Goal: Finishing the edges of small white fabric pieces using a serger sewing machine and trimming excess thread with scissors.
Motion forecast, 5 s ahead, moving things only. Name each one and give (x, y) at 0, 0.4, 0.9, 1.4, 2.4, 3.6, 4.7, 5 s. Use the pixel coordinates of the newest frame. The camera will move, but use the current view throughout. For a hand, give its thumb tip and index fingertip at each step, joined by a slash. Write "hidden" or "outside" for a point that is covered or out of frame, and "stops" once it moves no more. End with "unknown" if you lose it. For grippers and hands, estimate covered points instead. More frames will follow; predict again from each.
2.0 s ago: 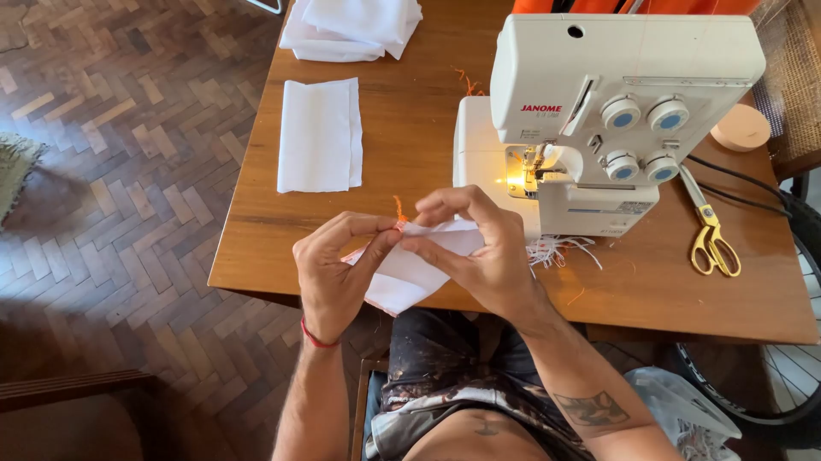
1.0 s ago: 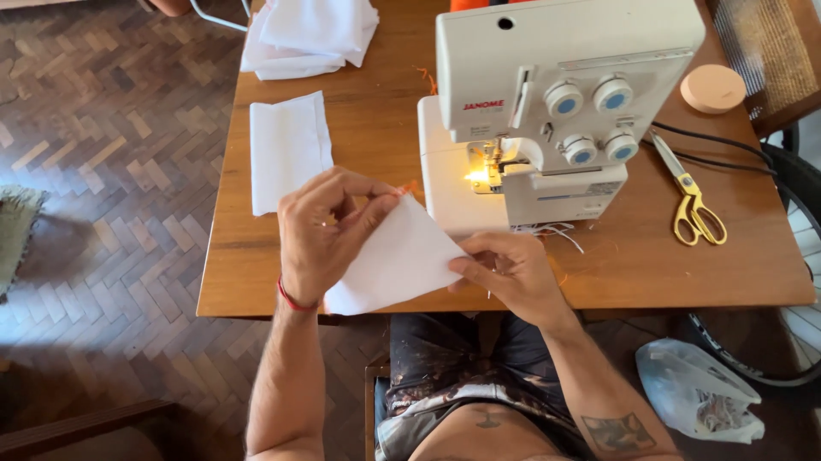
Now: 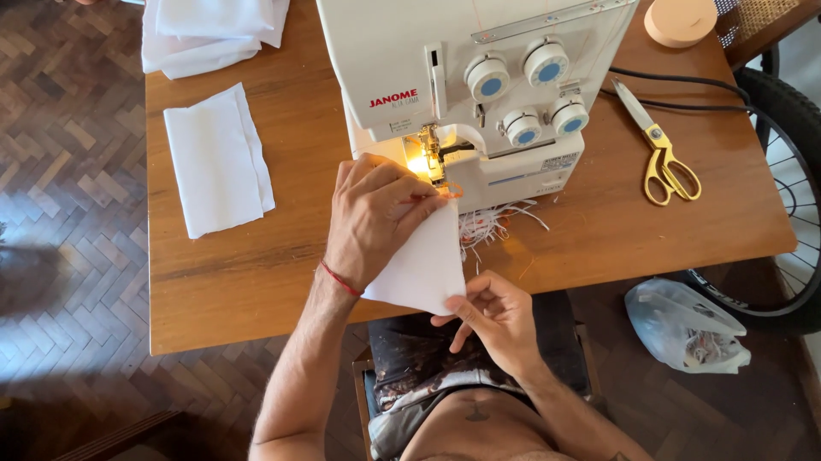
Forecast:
white fabric piece with orange stitched edges: (421, 260) (423, 260) (398, 245) (389, 235) (381, 231) (406, 226) (403, 206) (401, 200)
left hand: (442, 199)/(430, 196) (451, 196)/(440, 194) (449, 227)/(444, 197) (442, 226)/(434, 194) (440, 226)/(436, 190) (442, 220)/(420, 177) (439, 215)/(415, 159) (439, 224)/(412, 155)
right hand: (447, 301)/(450, 302) (442, 305)/(466, 281) (452, 291)/(473, 256) (437, 240)/(441, 191) (429, 243)/(441, 181) (459, 266)/(452, 249) (455, 247)/(447, 236) (449, 240)/(454, 230)

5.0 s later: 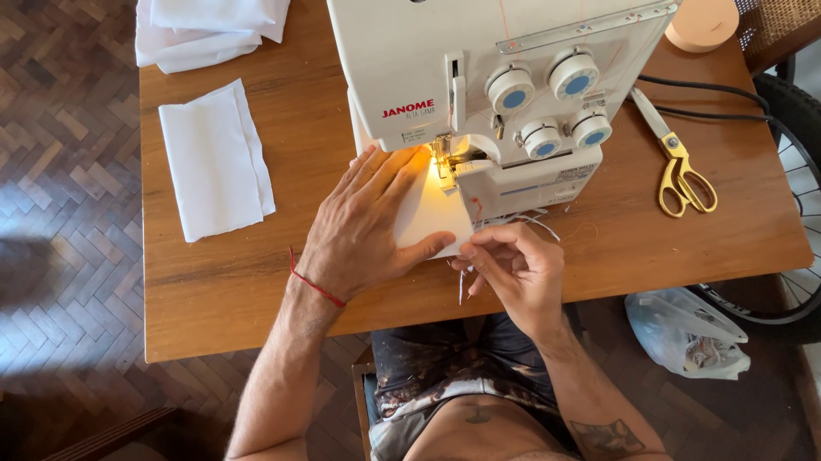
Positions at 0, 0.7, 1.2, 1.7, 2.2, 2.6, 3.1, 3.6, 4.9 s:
white fabric piece with orange stitched edges: (414, 207) (412, 192) (406, 181) (397, 174) (395, 168) (388, 163) (378, 158) (372, 156) (349, 157)
gold-handled scissors: (675, 151) (675, 151) (675, 151) (675, 151) (675, 151) (675, 151) (675, 155) (685, 182) (489, 342)
left hand: (455, 234)/(428, 161) (454, 230)/(428, 148) (447, 222)/(441, 139) (441, 212)/(432, 118) (439, 202)/(429, 105) (440, 193)/(427, 100) (435, 187)/(415, 81) (428, 178)/(403, 86) (348, 105)/(346, 94)
right hand: (465, 250)/(470, 240) (463, 245)/(460, 232) (452, 247)/(457, 218) (447, 250)/(453, 205) (441, 262)/(457, 200) (481, 258)/(501, 207) (673, 196)/(691, 190) (675, 218)/(696, 233) (532, 408)/(468, 377)

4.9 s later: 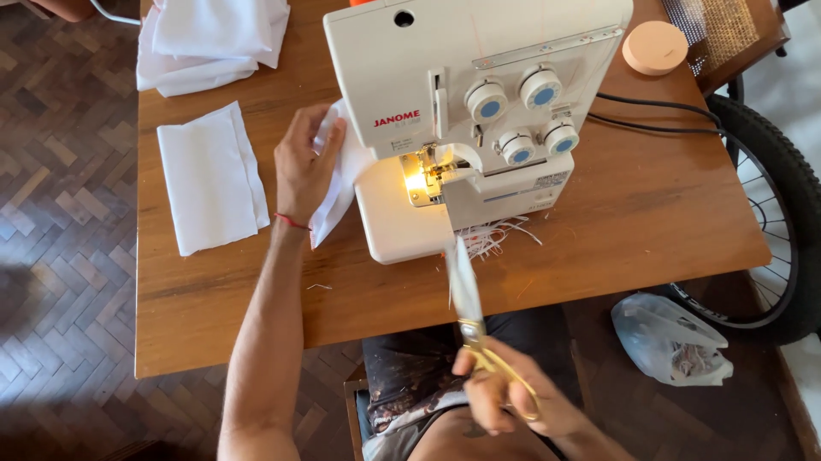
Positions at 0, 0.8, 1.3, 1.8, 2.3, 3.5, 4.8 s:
white fabric piece with orange stitched edges: (340, 170) (325, 202) (321, 234) (337, 235) (363, 239) (317, 218) (253, 241)
gold-handled scissors: (475, 333) (405, 234) (409, 333) (377, 292) (381, 261) (634, 242) (626, 181)
left hand: (338, 122)/(336, 113) (284, 150)/(290, 154) (304, 171)/(307, 169) (348, 170)/(343, 168) (362, 180)/(368, 180) (470, 213)/(469, 232) (216, 237)/(231, 218)
right hand: (518, 394)/(457, 375) (438, 244)/(397, 266) (445, 403)/(436, 380) (424, 341)/(405, 345) (417, 311)/(408, 322) (609, 291)/(589, 279) (618, 212)/(636, 186)

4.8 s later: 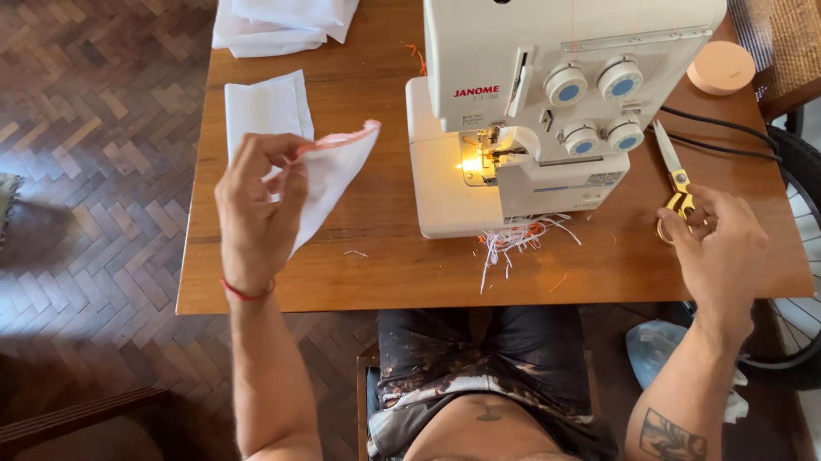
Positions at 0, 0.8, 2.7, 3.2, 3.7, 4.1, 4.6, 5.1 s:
white fabric piece with orange stitched edges: (321, 179) (320, 385) hidden (471, 390) (407, 371) (439, 381) (502, 363) (440, 328)
left hand: (291, 168)/(307, 153) (286, 372)/(256, 374) unknown
right hand: (664, 214)/(687, 189) (336, 374)/(344, 344) unknown

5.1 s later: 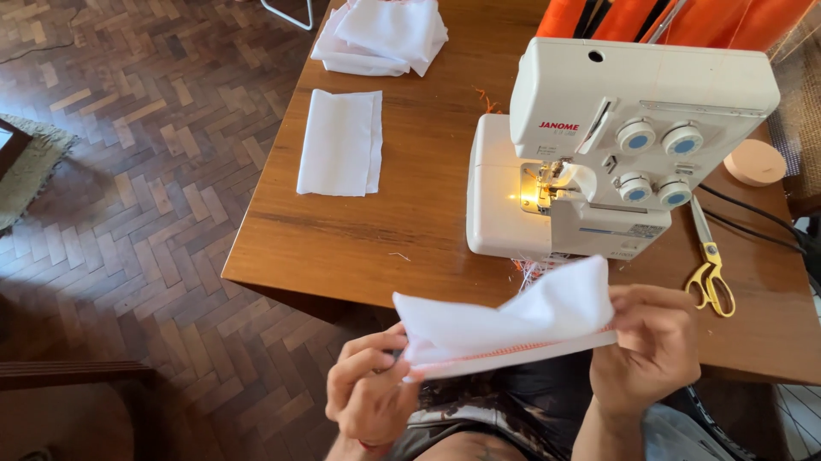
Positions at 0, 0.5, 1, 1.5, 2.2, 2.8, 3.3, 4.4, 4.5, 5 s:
white fabric piece with orange stitched edges: (500, 327) (479, 334) (503, 354) (555, 367) (537, 338) (498, 357) (516, 338) (480, 300) (488, 286) (496, 298)
left hand: (422, 365)/(407, 368) (404, 370)/(388, 360) (404, 346)/(392, 367) (478, 403)/(462, 365) (443, 350)/(436, 355) (401, 337)/(388, 337) (406, 320)/(390, 318) (453, 258)/(428, 235) (454, 260)/(435, 231) (425, 238)/(435, 233)
right hand: (583, 316)/(609, 321) (572, 356)/(559, 322) (596, 356)/(632, 336) (636, 347)/(675, 327) (634, 320)/(645, 312) (616, 392)/(625, 385) (624, 327)/(642, 355) (574, 301)/(590, 274) (592, 290)/(599, 274) (603, 289)/(624, 249)

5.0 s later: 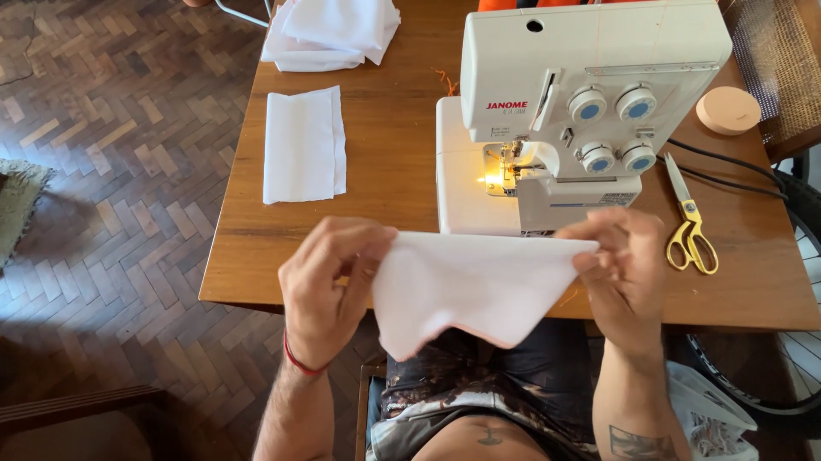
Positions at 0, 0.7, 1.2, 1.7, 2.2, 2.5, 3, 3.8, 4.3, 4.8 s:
white fabric piece with orange stitched edges: (472, 286) (478, 259) (497, 255) (516, 309) (449, 286) (409, 247) (323, 45) (346, 12) stops
left hand: (376, 240)/(385, 234) (398, 254)/(377, 223) (408, 272)/(384, 218) (421, 332)/(397, 306) (343, 266)/(330, 272) (332, 225)/(341, 193) (311, 49)/outside (269, 23)/outside (281, 112)/(273, 91) (247, 99)/(245, 80)
right hand: (572, 266)/(590, 222) (566, 246)/(575, 234) (579, 251)/(579, 246) (636, 277)/(630, 267) (564, 274)/(556, 270) (576, 272)/(563, 250) (693, 259)/(696, 232) (756, 237)/(764, 219) (753, 245)/(762, 217) (729, 277)/(737, 238)

